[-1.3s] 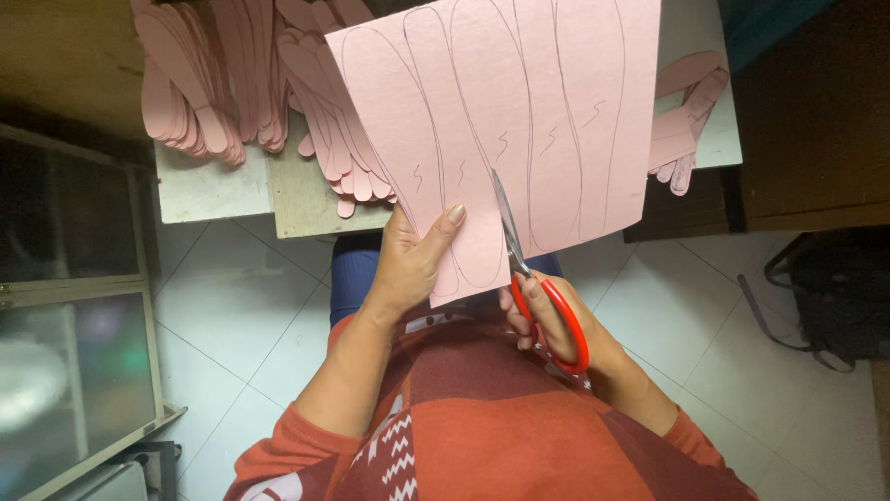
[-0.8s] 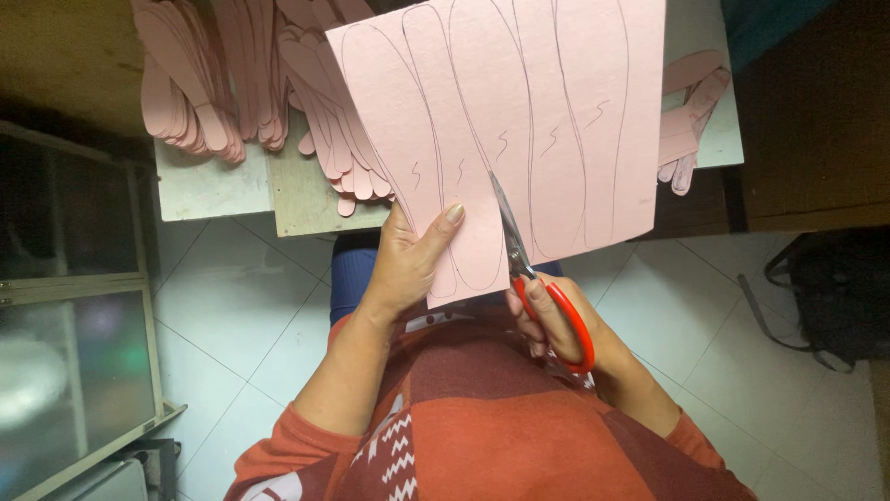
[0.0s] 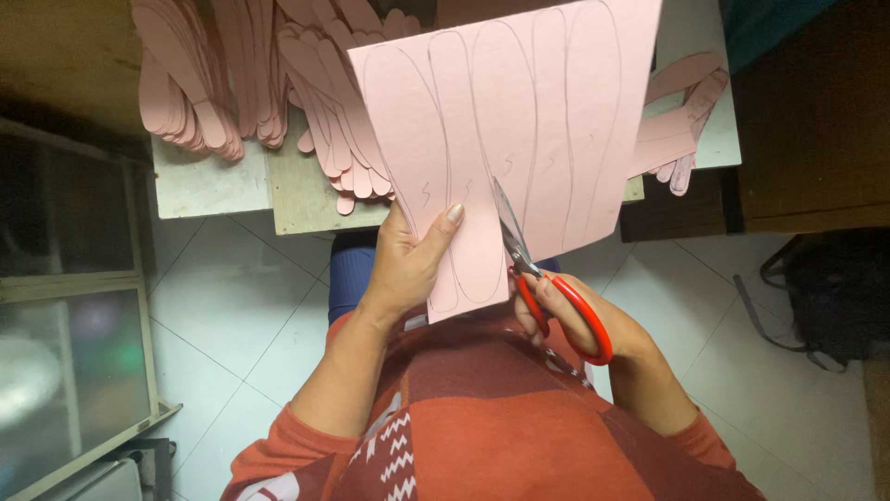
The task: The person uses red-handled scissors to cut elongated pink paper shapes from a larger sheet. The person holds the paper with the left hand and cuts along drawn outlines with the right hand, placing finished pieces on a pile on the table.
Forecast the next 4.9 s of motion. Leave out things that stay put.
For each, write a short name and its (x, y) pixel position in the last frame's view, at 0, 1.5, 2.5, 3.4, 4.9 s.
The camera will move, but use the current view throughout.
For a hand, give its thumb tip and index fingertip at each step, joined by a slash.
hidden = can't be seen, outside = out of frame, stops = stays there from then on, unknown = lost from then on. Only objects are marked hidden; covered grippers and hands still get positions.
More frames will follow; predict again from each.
red-handled scissors: (535, 276) (541, 280) (547, 277) (541, 273) (546, 258)
large pink sheet with outlines: (521, 146) (560, 155) (576, 162) (556, 171) (578, 176)
left hand: (460, 215)/(459, 187) (465, 210)/(468, 186) (479, 217)/(482, 191) (462, 189)/(465, 172) (490, 205)/(494, 194)
right hand: (536, 277)/(528, 322) (523, 292)/(500, 271) (525, 277)/(503, 258) (515, 284)/(503, 273) (511, 286)/(505, 252)

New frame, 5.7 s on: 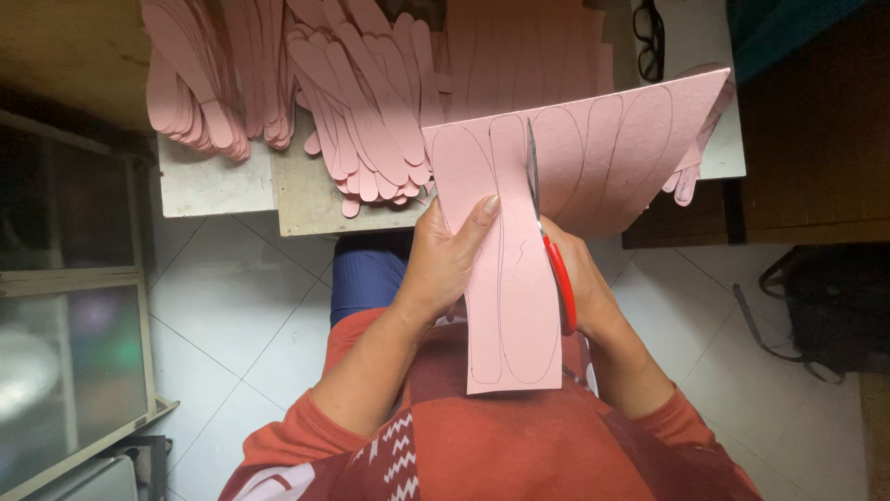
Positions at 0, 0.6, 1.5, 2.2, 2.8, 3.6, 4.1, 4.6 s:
red-handled scissors: (547, 242) (544, 232) (515, 140) (494, 135) (519, 165) (521, 262) stops
large pink sheet with outlines: (584, 167) (571, 157) (553, 110) (535, 124) (526, 156) stops
elongated pink paper piece: hidden hidden (480, 177) (468, 173) (447, 150) (462, 281) (465, 292) (464, 291)
left hand: (494, 202)/(499, 191) (493, 195)/(500, 186) (472, 131)/(474, 122) (463, 198)/(473, 183) (457, 186)/(455, 175) (453, 211)/(459, 194) (458, 222)/(464, 201) (458, 220)/(464, 201)
right hand: (508, 262)/(507, 229) (509, 245)/(507, 228) (497, 160)/(495, 160) (472, 139)/(470, 149) (500, 172)/(491, 194) (518, 299)/(484, 256) (514, 297)/(481, 243) (516, 298)/(483, 259)

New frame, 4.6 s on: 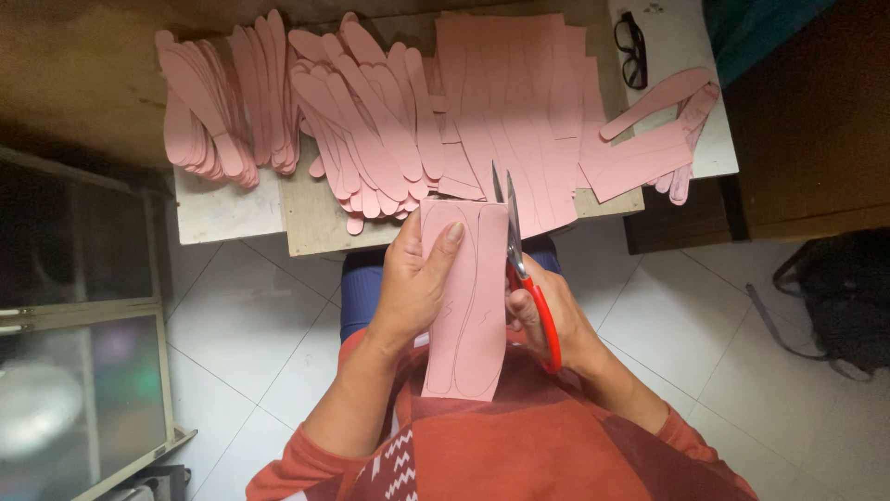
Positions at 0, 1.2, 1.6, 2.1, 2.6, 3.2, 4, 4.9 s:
red-handled scissors: (523, 273) (539, 286) (550, 296) (550, 289) (538, 266) (531, 267) (533, 278) (532, 281)
elongated pink paper piece: (467, 298) (441, 299) (436, 304) (430, 298) (394, 200) (390, 218) (384, 174) (407, 144)
left hand: (458, 229)/(463, 211) (465, 238)/(469, 214) (466, 246)/(469, 221) (410, 253)/(448, 245) (497, 250)/(500, 208) (493, 219)/(503, 222) (471, 214)/(479, 211) (488, 225)/(463, 203)
right hand: (517, 300)/(485, 267) (545, 319)/(521, 300) (555, 327)/(558, 319) (579, 320)/(549, 325) (546, 279)/(509, 290) (531, 297)/(492, 259) (545, 294)/(522, 310) (522, 314)/(499, 254)

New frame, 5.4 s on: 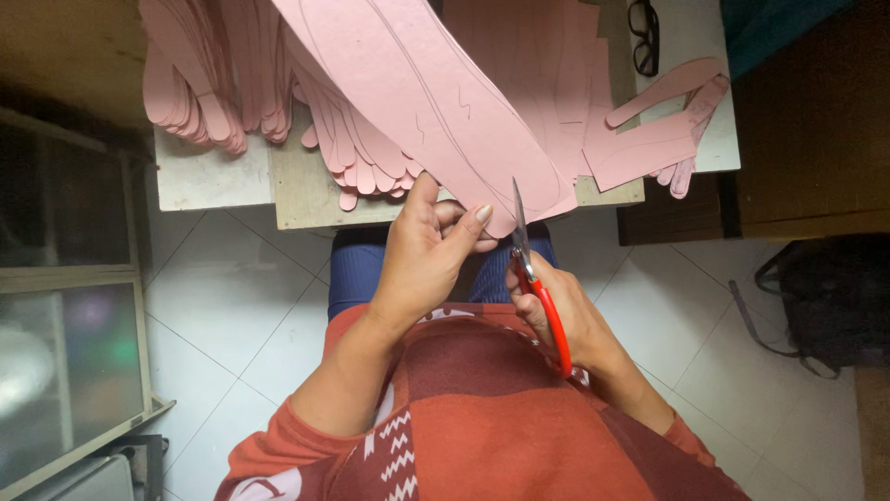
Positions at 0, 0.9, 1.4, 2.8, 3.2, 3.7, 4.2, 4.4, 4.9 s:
red-handled scissors: (530, 276) (530, 287) (529, 286) (526, 283) (527, 285) (528, 284) (526, 294) (529, 290) (523, 287)
elongated pink paper piece: (431, 109) (451, 114) (451, 114) (476, 140) (472, 142) (470, 140) (444, 142) (465, 158) (459, 159)
left hand: (484, 210)/(471, 170) (477, 213)/(469, 180) (453, 190)/(444, 170) (472, 208)/(462, 183) (472, 206)/(464, 178) (470, 202)/(463, 174) (444, 184)/(436, 173) (460, 197)/(455, 181) (456, 198)/(450, 180)
right hand: (521, 300)/(517, 288) (516, 296)/(530, 309) (515, 295)/(531, 311) (516, 291)/(514, 308) (512, 287)/(525, 313) (512, 288)/(526, 311) (521, 318)/(510, 325) (521, 310)/(520, 323) (507, 301)/(507, 317)

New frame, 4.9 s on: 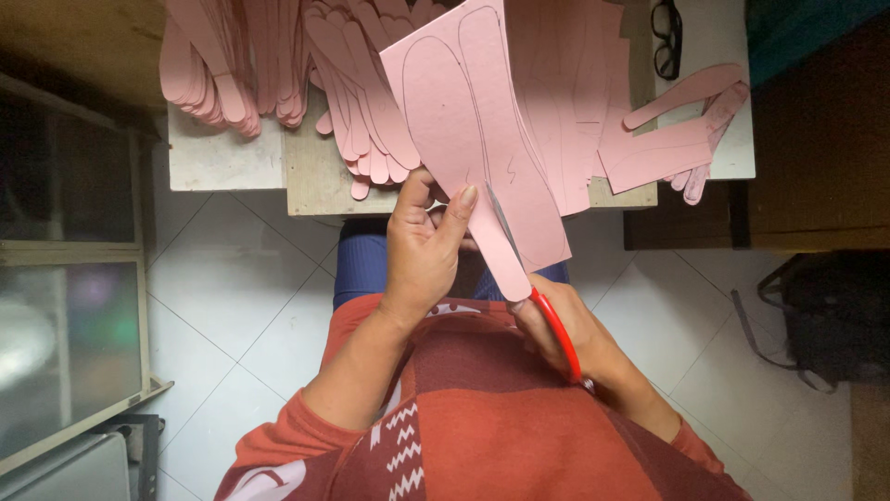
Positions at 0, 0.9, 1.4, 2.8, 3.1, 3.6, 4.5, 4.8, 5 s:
elongated pink paper piece: (476, 153) (471, 160) (474, 172) (497, 194) (498, 195) (481, 200) (509, 239) (505, 242) (496, 245)
left hand: (470, 193)/(465, 174) (462, 187)/(455, 164) (473, 204)/(468, 181) (476, 191)/(468, 166) (475, 188)/(470, 163) (464, 184)/(459, 160) (495, 211)/(493, 191) (490, 210)/(490, 186) (480, 195)/(475, 174)
right hand: (515, 298)/(513, 314) (534, 306)/(525, 328) (519, 313)/(486, 259) (514, 300)/(516, 301) (515, 289)/(513, 292) (530, 313)/(511, 319) (517, 296)/(504, 267) (519, 278)/(519, 284) (519, 280)/(523, 294)

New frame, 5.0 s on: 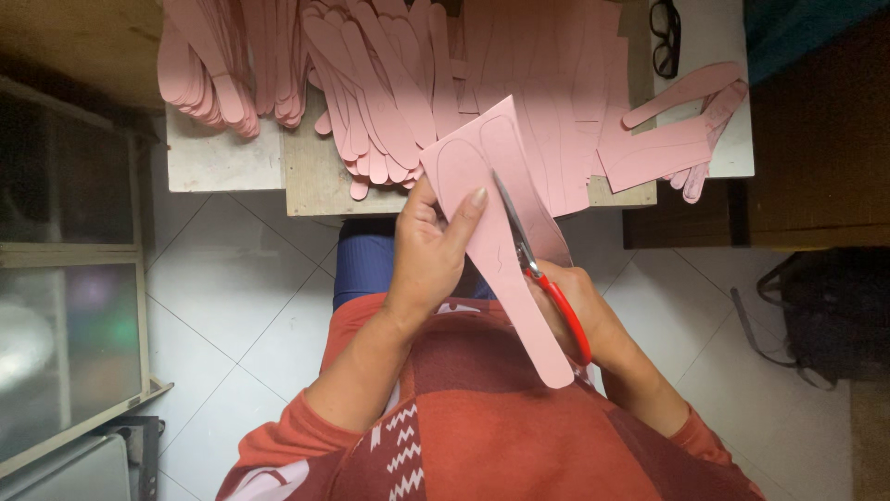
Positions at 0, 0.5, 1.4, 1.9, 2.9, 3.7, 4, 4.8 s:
red-handled scissors: (538, 274) (540, 265) (543, 265) (546, 242) (550, 246) (553, 260) (556, 263) (549, 232)
elongated pink paper piece: (496, 245) (510, 270) (498, 269) (502, 275) (470, 291) (443, 298) (430, 294) (429, 169)
left hand: (479, 195)/(474, 174) (499, 198)/(498, 173) (488, 191)/(485, 170) (519, 192)/(515, 189) (517, 210)/(513, 204) (512, 228)/(511, 219) (508, 234)/(508, 220) (511, 160)/(509, 127)
right hand: (519, 280)/(523, 293) (524, 269)/(511, 248) (526, 267)/(528, 283) (533, 251)/(515, 229) (545, 258)/(524, 267) (549, 269)/(539, 286) (546, 273)/(552, 295) (562, 231)/(521, 262)

